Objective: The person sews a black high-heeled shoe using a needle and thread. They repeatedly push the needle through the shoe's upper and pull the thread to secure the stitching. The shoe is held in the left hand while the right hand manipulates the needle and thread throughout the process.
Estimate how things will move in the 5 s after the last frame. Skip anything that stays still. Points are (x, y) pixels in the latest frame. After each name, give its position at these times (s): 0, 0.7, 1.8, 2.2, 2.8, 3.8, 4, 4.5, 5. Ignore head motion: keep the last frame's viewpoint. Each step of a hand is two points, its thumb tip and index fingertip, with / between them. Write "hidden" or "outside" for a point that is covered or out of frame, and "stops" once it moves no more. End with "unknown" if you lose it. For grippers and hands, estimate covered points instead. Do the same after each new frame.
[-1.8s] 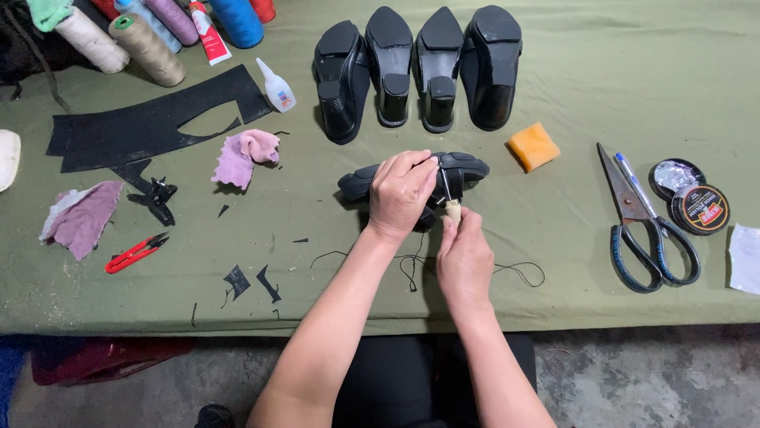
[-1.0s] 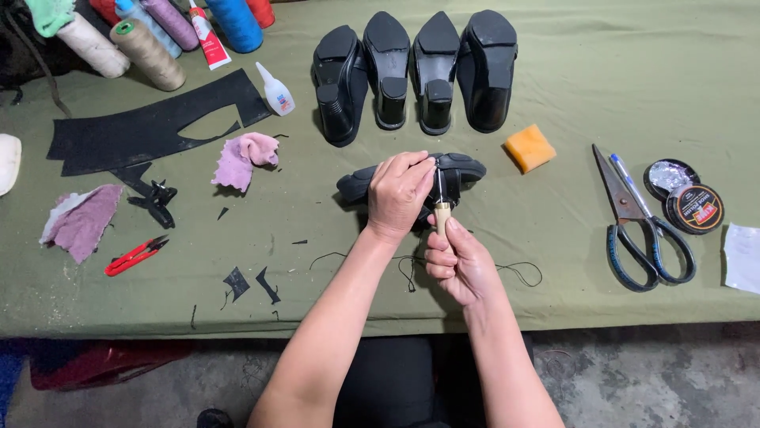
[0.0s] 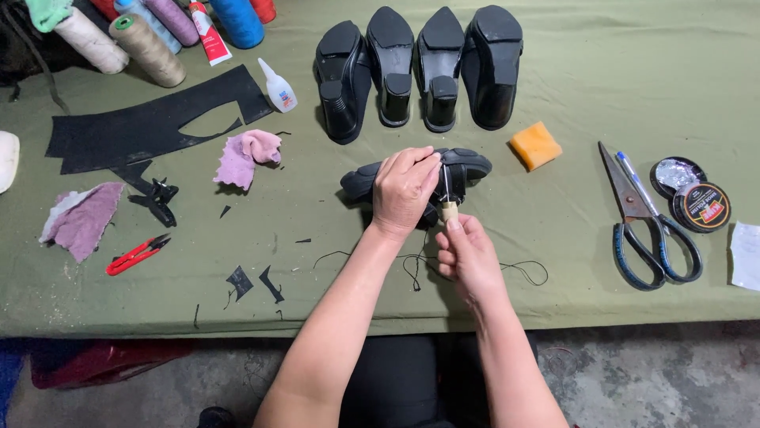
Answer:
wooden-handled stitching awl: (450, 208) (450, 206) (467, 197) (458, 197) (466, 195) (464, 192) (466, 192) (462, 191) (459, 192)
right hand: (451, 218)/(444, 219) (453, 216)/(436, 211) (460, 211)/(476, 197) (458, 208)/(450, 205) (458, 206)/(472, 196) (461, 203)/(468, 194) (459, 204)/(471, 194) (460, 200)/(461, 196) (459, 201)/(460, 200)

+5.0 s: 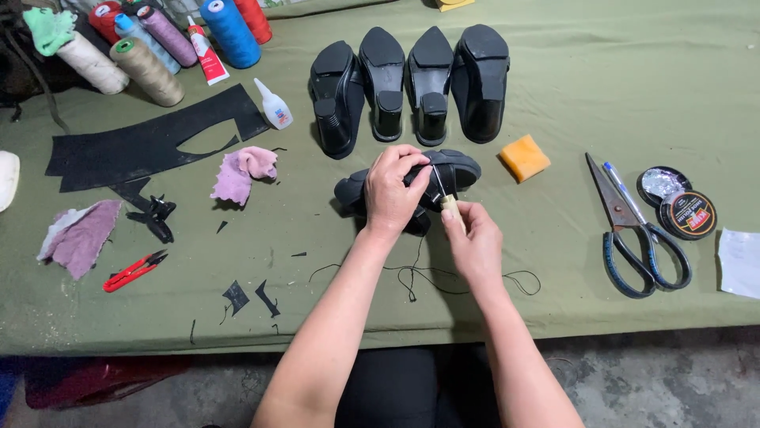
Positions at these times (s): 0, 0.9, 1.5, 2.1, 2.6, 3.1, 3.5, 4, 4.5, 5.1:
black strap sandal: (407, 187) (407, 186) (409, 187) (407, 187) (407, 196) (406, 205) (406, 199) (404, 187) stops
wooden-handled stitching awl: (449, 203) (443, 207) (439, 211) (438, 212) (440, 222) (441, 232) (442, 224) (443, 207) (451, 211) (460, 205)
left hand: (429, 168)/(426, 162) (427, 163)/(424, 162) (428, 163)/(425, 162) (427, 164)/(425, 159) (429, 175)/(424, 165) (429, 188)/(423, 180) (426, 176)/(423, 173) (424, 162)/(411, 163) (422, 161)/(409, 160) (422, 162)/(423, 158)
right hand: (448, 212)/(450, 211) (448, 209)/(435, 208) (448, 215)/(426, 211) (448, 218)/(426, 211) (448, 224)/(429, 221) (449, 235)/(430, 232) (453, 229)/(429, 225) (448, 207)/(438, 211) (452, 215)/(451, 213) (460, 223)/(471, 204)

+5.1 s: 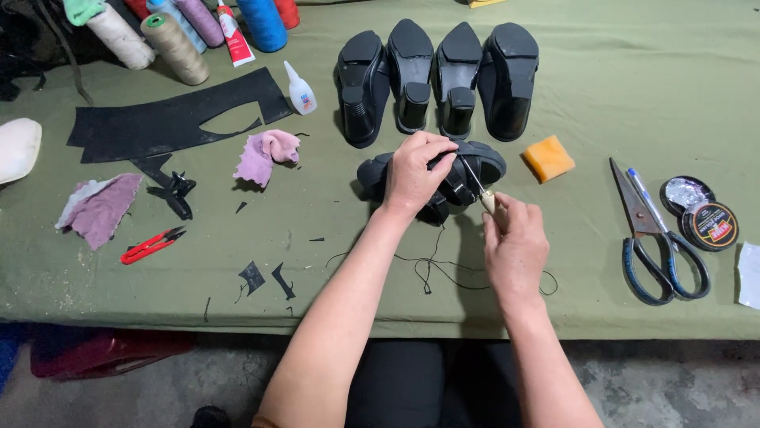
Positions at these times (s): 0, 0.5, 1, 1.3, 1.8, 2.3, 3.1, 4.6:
wooden-handled stitching awl: (488, 199) (499, 192) (483, 201) (481, 204) (488, 206) (480, 210) (487, 231) (490, 233)
left hand: (453, 153)/(455, 148) (452, 155)/(456, 146) (453, 154)/(457, 146) (454, 156)/(458, 146) (453, 153)/(457, 143) (452, 157)/(457, 147) (453, 171)/(454, 169) (444, 179)/(437, 158)
right hand: (487, 216)/(500, 197) (521, 192)/(518, 193) (488, 209)/(483, 212) (492, 209)/(473, 214) (482, 215)/(485, 214) (480, 217)/(476, 220) (485, 238)/(480, 242) (489, 242)/(485, 241)

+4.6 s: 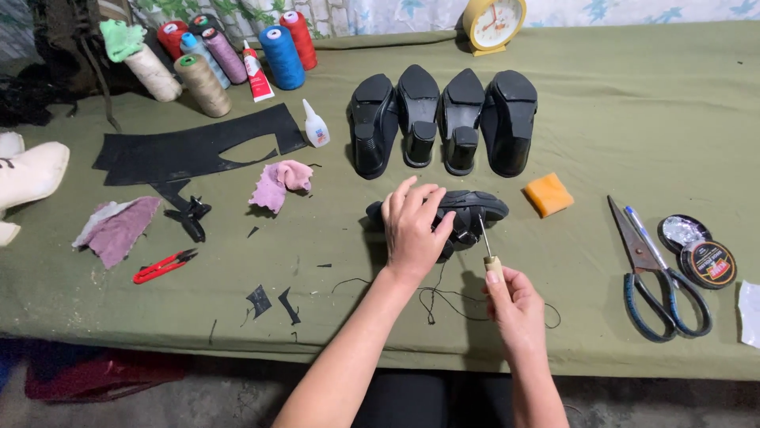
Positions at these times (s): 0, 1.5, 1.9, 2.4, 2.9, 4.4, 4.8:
wooden-handled stitching awl: (493, 265) (500, 259) (505, 261) (522, 234) (509, 204) (525, 190) (526, 190)
left hand: (449, 211)/(443, 192) (451, 203)/(455, 205) (455, 201)/(456, 204) (471, 222)/(470, 215) (459, 262)/(472, 248) (469, 214)/(466, 190) (470, 214)/(466, 192)
right hand: (491, 274)/(487, 272) (500, 265)/(493, 268) (504, 268)/(496, 271) (496, 232)/(495, 245) (477, 218)/(486, 205) (492, 194)/(499, 198) (494, 193)/(501, 198)

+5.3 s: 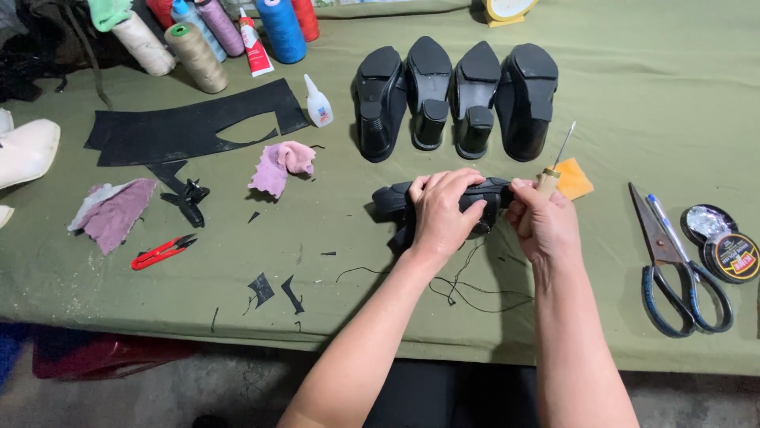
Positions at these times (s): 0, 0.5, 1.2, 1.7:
black strap sandal: (443, 207) (447, 208) (449, 210) (446, 223)
wooden-handled stitching awl: (549, 178) (565, 192) (700, 249) (584, 314)
black thread: (457, 282) (471, 290) (538, 308) (525, 340)
left hand: (483, 204)/(483, 180) (485, 204)/(483, 181) (482, 205)/(485, 185) (509, 285)/(499, 253)
right hand: (512, 182)/(519, 188) (527, 194)/(534, 198) (648, 230)/(668, 242) (536, 321)/(527, 311)

